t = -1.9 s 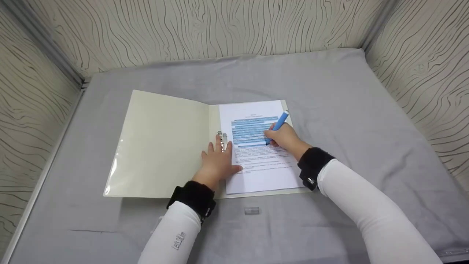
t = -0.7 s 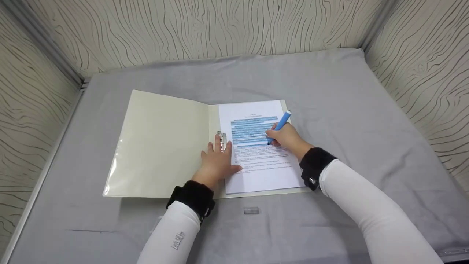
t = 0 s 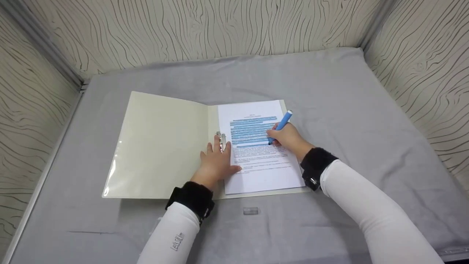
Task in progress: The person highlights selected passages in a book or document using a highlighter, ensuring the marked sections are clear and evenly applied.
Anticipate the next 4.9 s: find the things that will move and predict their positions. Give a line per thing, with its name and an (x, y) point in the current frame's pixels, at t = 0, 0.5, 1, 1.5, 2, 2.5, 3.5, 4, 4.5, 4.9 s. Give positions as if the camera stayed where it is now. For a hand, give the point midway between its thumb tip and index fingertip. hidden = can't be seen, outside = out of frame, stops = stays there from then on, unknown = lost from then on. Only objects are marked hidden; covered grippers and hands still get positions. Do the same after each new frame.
blue highlighter: (281, 127) (283, 127) (284, 127) (286, 127) (288, 126) (289, 126) (293, 126) stops
right hand: (276, 140) (278, 139) (279, 139) (281, 139) (283, 139) (284, 139) (287, 139) stops

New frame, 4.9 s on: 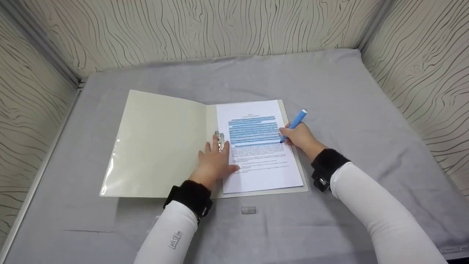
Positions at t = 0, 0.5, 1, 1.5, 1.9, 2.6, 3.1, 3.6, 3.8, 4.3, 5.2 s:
blue highlighter: (293, 125) (294, 125) (294, 126) (286, 121) (258, 126) (243, 131) (242, 132) (240, 131) (241, 131) (244, 131) (247, 131)
right hand: (288, 137) (288, 137) (288, 137) (278, 133) (252, 138) (238, 143) (238, 144) (237, 145) (237, 144) (240, 144) (244, 144)

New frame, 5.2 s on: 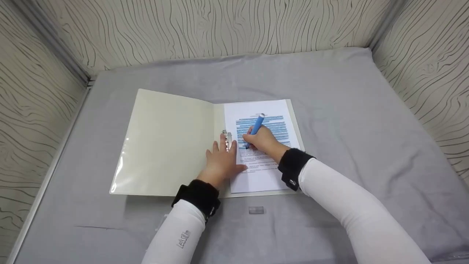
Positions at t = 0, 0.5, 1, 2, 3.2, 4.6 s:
blue highlighter: (255, 131) (257, 130) (259, 130) (260, 130) (263, 130) (266, 130)
right hand: (252, 144) (254, 144) (255, 143) (257, 144) (260, 143) (263, 143)

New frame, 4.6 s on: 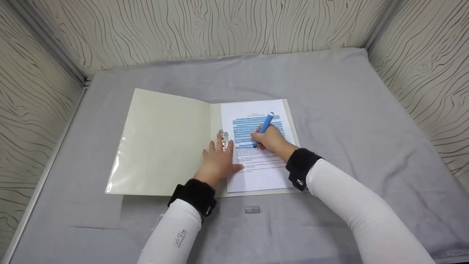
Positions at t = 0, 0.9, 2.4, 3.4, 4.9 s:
blue highlighter: (263, 129) (266, 129) (267, 129) (270, 128) (273, 128)

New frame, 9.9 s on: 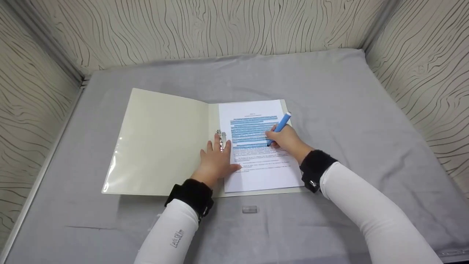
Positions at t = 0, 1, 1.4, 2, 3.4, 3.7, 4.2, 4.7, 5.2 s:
blue highlighter: (279, 128) (279, 128) (280, 128) (283, 128) (287, 128) (288, 128) (290, 128) stops
right hand: (274, 141) (275, 141) (276, 141) (277, 140) (282, 141) (282, 141) (284, 140) (286, 140) (288, 140)

